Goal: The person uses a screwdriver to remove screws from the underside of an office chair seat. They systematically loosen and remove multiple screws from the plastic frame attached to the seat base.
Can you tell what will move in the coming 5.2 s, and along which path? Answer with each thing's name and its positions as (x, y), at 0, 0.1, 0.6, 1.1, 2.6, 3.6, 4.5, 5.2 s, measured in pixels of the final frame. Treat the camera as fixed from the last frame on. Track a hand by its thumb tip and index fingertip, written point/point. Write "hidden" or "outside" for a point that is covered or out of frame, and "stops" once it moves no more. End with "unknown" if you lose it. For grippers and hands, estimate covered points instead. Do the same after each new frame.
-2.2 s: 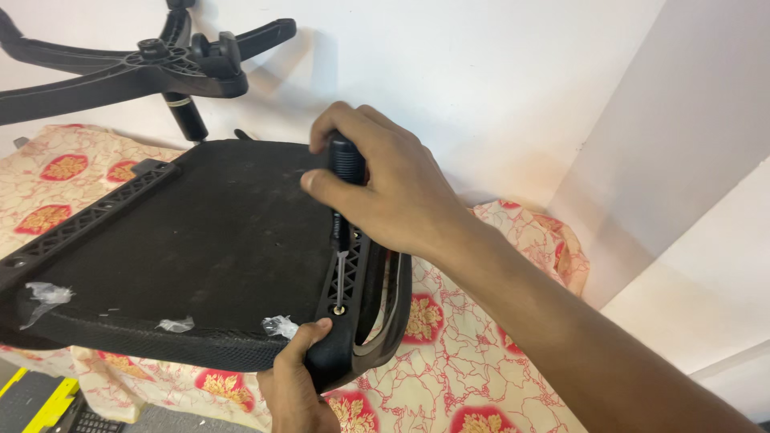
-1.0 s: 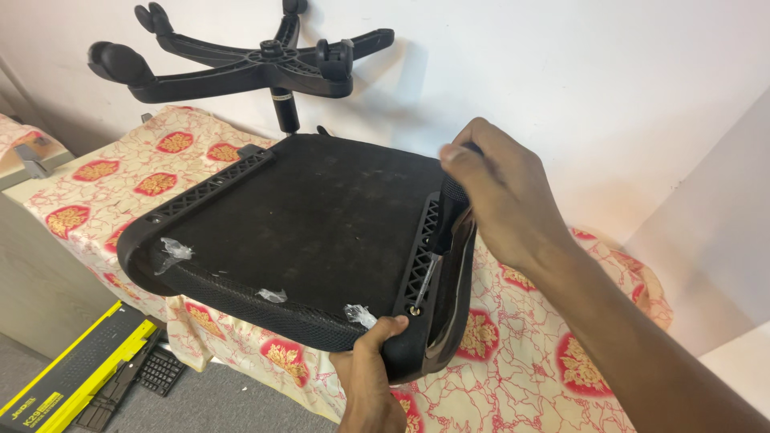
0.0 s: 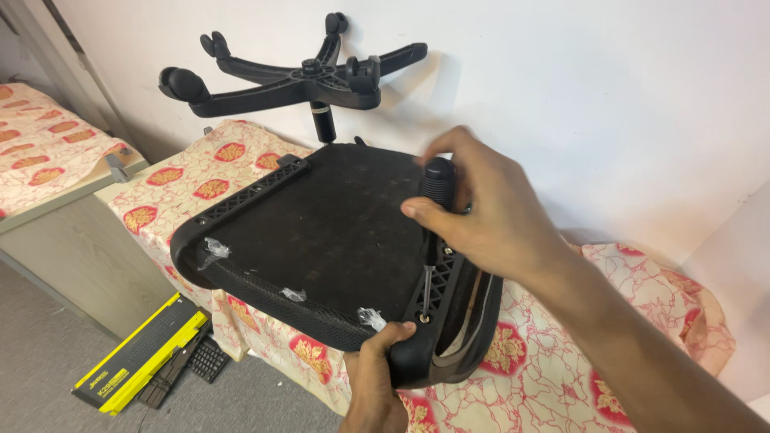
black-handled screwdriver: (432, 238) (434, 241) (432, 236) (422, 221) (435, 225) (448, 230) (492, 181) (478, 176)
left hand: (406, 327)/(398, 327) (407, 323)/(388, 324) (402, 328)/(390, 318) (404, 333)/(396, 330) (403, 322)/(399, 324) (403, 322)/(400, 328) (403, 324)/(399, 339) (374, 314)/(388, 332)
right hand: (409, 207)/(427, 166) (405, 200)/(406, 145) (410, 211)/(414, 179) (421, 180)/(405, 148) (428, 191)/(408, 161) (437, 182)/(452, 170) (500, 139)/(509, 122) (481, 133)/(492, 118)

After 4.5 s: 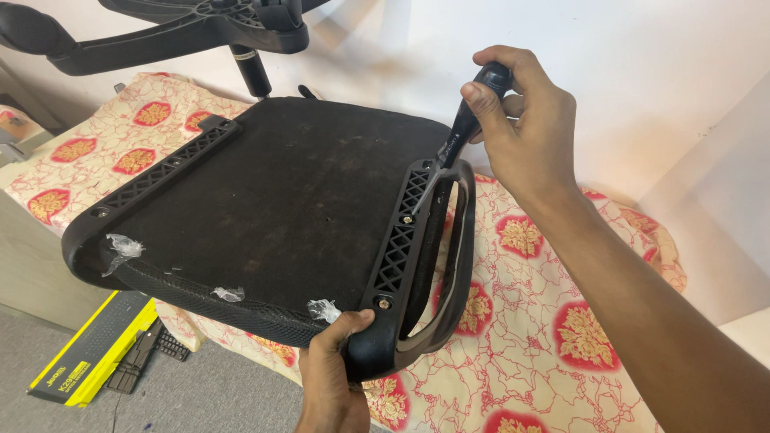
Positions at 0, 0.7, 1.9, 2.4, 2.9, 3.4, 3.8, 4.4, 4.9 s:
black-handled screwdriver: (456, 141) (439, 135) (445, 102) (435, 95) (456, 80) (459, 239) (446, 239) (445, 244) (448, 223)
black office chair seat with armrests: (274, 216) (276, 214) (286, 213) (284, 213) (285, 217) (290, 214) (290, 213) stops
left hand: (364, 315)/(362, 328) (330, 305)/(350, 317) (329, 323)/(338, 320) (321, 327)/(348, 323) (320, 334)/(332, 330) (324, 332)/(342, 327) (324, 337)/(342, 335) (321, 310)/(301, 367) (448, 216)/(446, 230)
right hand: (464, 85)/(474, 60) (440, 78)/(452, 56) (437, 71)/(455, 48) (430, 62)/(424, 34) (467, 18)/(482, 21) (458, 152)/(439, 201) (429, 158)/(427, 175) (430, 160)/(432, 172) (432, 160)/(424, 178)

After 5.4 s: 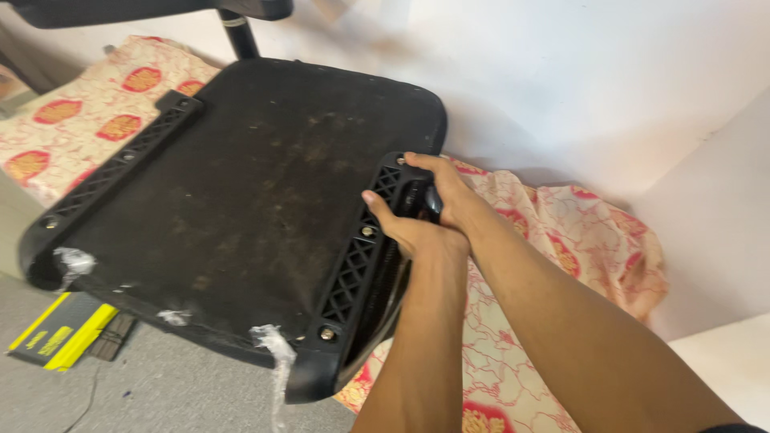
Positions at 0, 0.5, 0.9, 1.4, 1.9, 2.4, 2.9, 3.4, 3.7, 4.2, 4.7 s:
black-handled screwdriver: (433, 202) (439, 203) (491, 243) (452, 88) (441, 82) (433, 81) (421, 77) (419, 76) (410, 81) (411, 75) (405, 84)
left hand: (363, 195)/(397, 174) (380, 189)/(409, 202) (374, 188)/(409, 200) (370, 184)/(406, 196) (379, 188)/(401, 221) (380, 187)/(399, 206) (381, 187)/(407, 206) (384, 184)/(415, 203) (381, 185)/(412, 209) (379, 185)/(408, 212) (379, 182)/(410, 192)
right hand: (409, 155)/(402, 171) (412, 153)/(408, 168) (450, 152)/(448, 177) (459, 32)/(465, 23) (427, 25)/outside (419, 28)/outside (428, 17)/outside (417, 7)/outside (394, 38)/outside (398, 37)/outside outside

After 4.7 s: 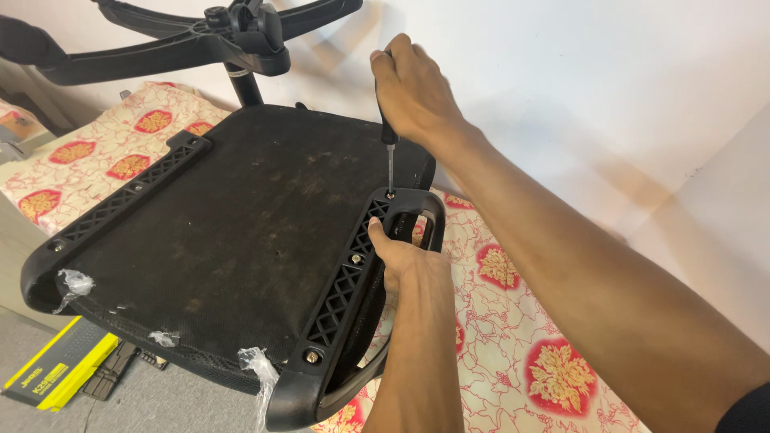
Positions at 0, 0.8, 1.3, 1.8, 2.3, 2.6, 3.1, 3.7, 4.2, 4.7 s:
black-handled screwdriver: (389, 129) (400, 128) (397, 126) (403, 121) (400, 126) (401, 131) (403, 128) (402, 123) (404, 126) (395, 136)
right hand: (373, 45)/(385, 55) (388, 88)/(399, 75) (390, 102)/(388, 74) (400, 60)/(402, 56) (390, 86)/(385, 66) (386, 93)/(407, 80) (386, 86)/(401, 67) (400, 100)/(395, 56) (390, 83)/(396, 64) (380, 108)/(399, 83)

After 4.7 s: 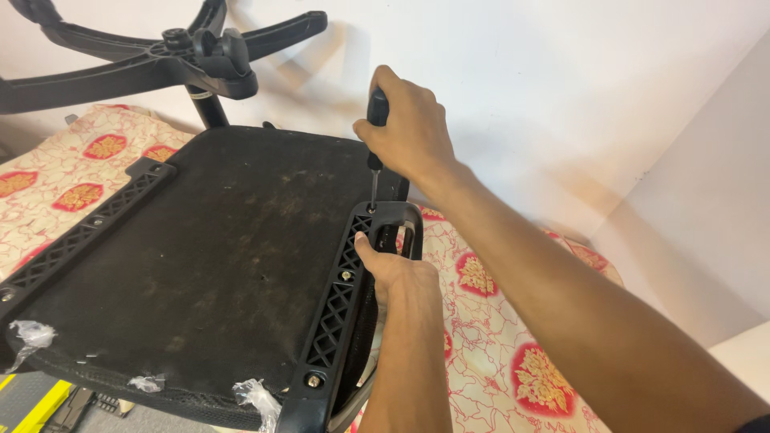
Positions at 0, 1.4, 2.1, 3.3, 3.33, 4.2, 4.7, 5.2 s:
right hand: (360, 126)/(378, 102) (372, 107)/(373, 88) (378, 120)/(367, 94) (375, 76)/(372, 92) (368, 79)/(363, 91) (370, 107)/(373, 103) (371, 114)/(369, 94) (358, 132)/(356, 118)

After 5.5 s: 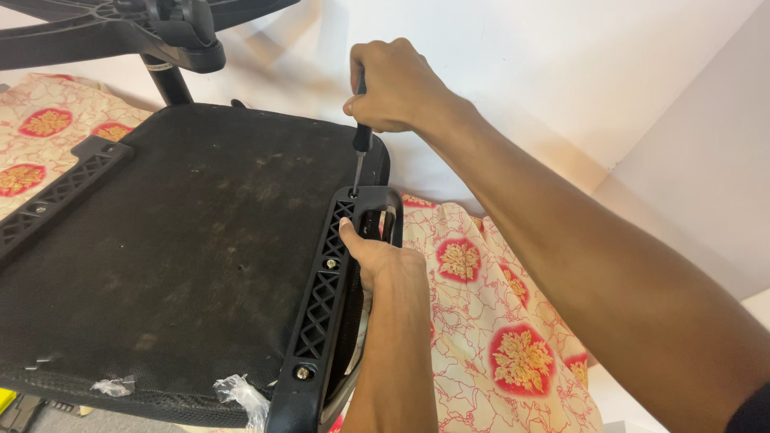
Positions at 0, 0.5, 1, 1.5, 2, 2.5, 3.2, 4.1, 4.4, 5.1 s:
black-handled screwdriver: (362, 132) (372, 125) (377, 129) (359, 133) (371, 127) (355, 133) (345, 130) (360, 127) stops
right hand: (358, 109)/(367, 94) (368, 84)/(381, 86) (382, 104)/(371, 82) (346, 107)/(359, 86) (360, 87)/(389, 84) (351, 110)/(343, 91) (335, 96)/(348, 77) (359, 99)/(348, 74) (361, 104)/(353, 79) (351, 85)/(375, 76)

